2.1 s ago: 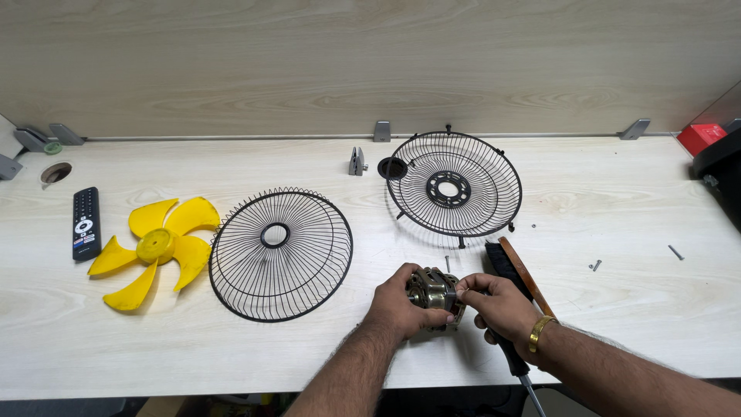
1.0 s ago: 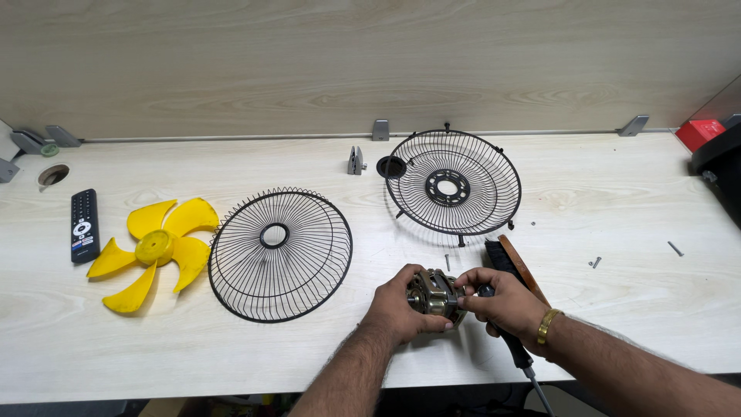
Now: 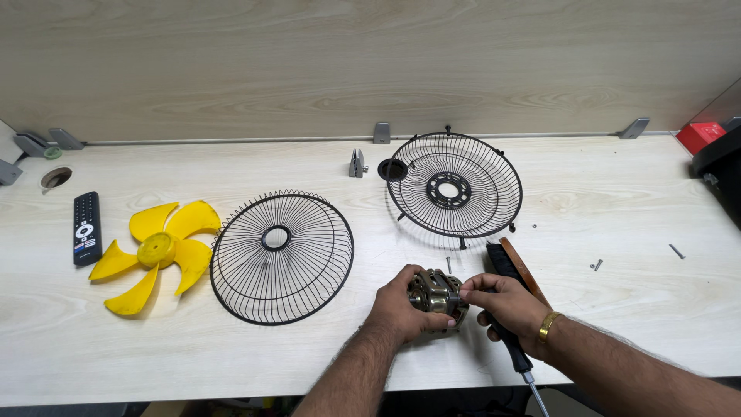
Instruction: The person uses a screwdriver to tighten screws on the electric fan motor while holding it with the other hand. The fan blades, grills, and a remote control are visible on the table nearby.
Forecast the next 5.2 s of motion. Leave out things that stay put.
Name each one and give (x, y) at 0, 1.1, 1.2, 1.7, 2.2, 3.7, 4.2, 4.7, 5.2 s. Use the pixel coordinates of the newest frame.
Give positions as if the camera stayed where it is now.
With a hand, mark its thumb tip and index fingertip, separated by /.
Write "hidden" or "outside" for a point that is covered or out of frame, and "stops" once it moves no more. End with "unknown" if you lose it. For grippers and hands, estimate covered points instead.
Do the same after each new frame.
right hand: (462, 296)/(466, 301) (461, 297)/(460, 296) (460, 300)/(458, 295) (466, 310)/(458, 295) (462, 302)/(459, 295) (461, 303)/(460, 303) (463, 310)/(465, 305) stops

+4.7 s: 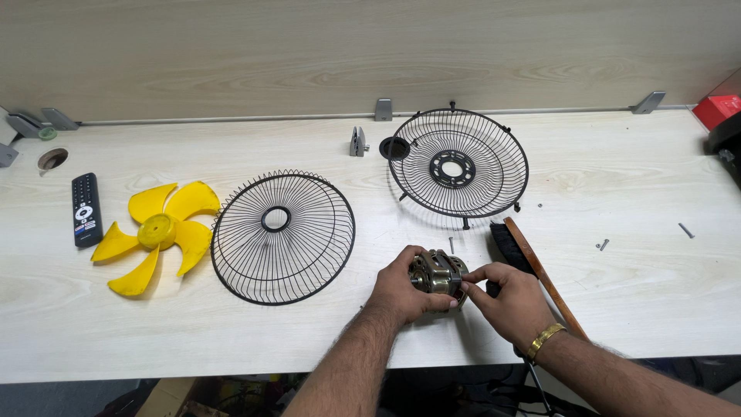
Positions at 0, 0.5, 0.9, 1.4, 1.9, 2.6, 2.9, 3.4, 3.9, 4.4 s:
right hand: (465, 291)/(470, 287) (464, 291)/(468, 282) (462, 289)/(468, 282) (467, 293)/(472, 290) (469, 293)/(472, 289) (461, 287)/(462, 273) (465, 291)/(469, 283) (464, 285)/(468, 288) (463, 288)/(461, 280) (469, 287)/(472, 288)

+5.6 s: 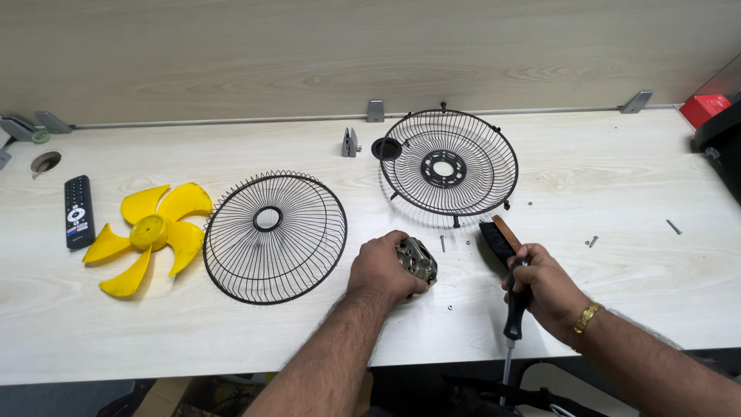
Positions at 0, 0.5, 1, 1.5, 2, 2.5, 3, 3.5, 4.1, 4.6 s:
black-handled screwdriver: (513, 323) (502, 257) (486, 237) (479, 237) (479, 233) (480, 234) (474, 237) (465, 239) (458, 241) (456, 239)
right hand: (516, 284)/(515, 257) (511, 258)/(519, 242) (510, 231)/(524, 191) (495, 233)/(508, 195) (496, 230)/(510, 190) (499, 229)/(513, 187) (488, 234)/(500, 193) (479, 240)/(474, 196) (470, 236)/(476, 212) (466, 237)/(478, 215)

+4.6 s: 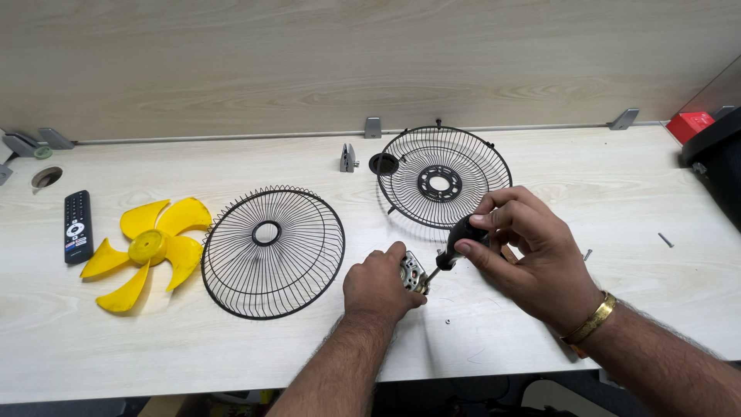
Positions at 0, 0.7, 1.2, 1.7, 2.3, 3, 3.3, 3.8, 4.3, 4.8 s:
black-handled screwdriver: (453, 253) (448, 255) (447, 257) (452, 260) (453, 261) (447, 261) (445, 269) (441, 264) stops
right hand: (462, 250)/(473, 228) (469, 252)/(467, 225) (461, 255)/(471, 237) (465, 266)/(476, 244) (471, 257)/(475, 248) (468, 258)/(461, 230) (455, 273)/(462, 264) (449, 263)/(452, 250) (458, 255)/(452, 237) (459, 258)/(454, 231)

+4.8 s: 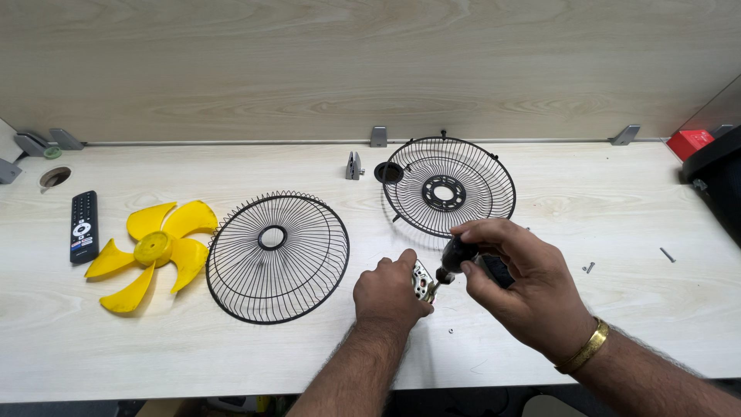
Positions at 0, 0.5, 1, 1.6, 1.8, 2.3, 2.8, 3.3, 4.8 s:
right hand: (465, 268)/(461, 241) (467, 263)/(477, 246) (463, 273)/(478, 261) (469, 274)/(480, 256) (470, 274)/(488, 259) (477, 279)/(479, 261) (465, 275)/(471, 260) (465, 278)/(480, 258) (469, 270)/(471, 252)

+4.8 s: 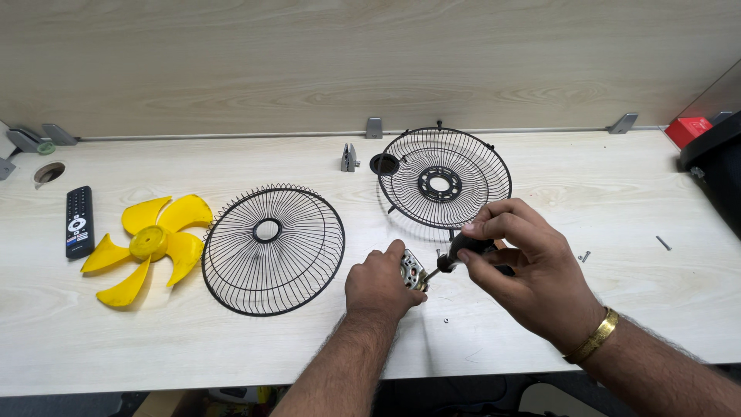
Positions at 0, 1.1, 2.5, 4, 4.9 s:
right hand: (464, 259)/(465, 241) (462, 264)/(472, 234) (464, 257)/(482, 229) (456, 270)/(470, 246) (451, 262)/(462, 246)

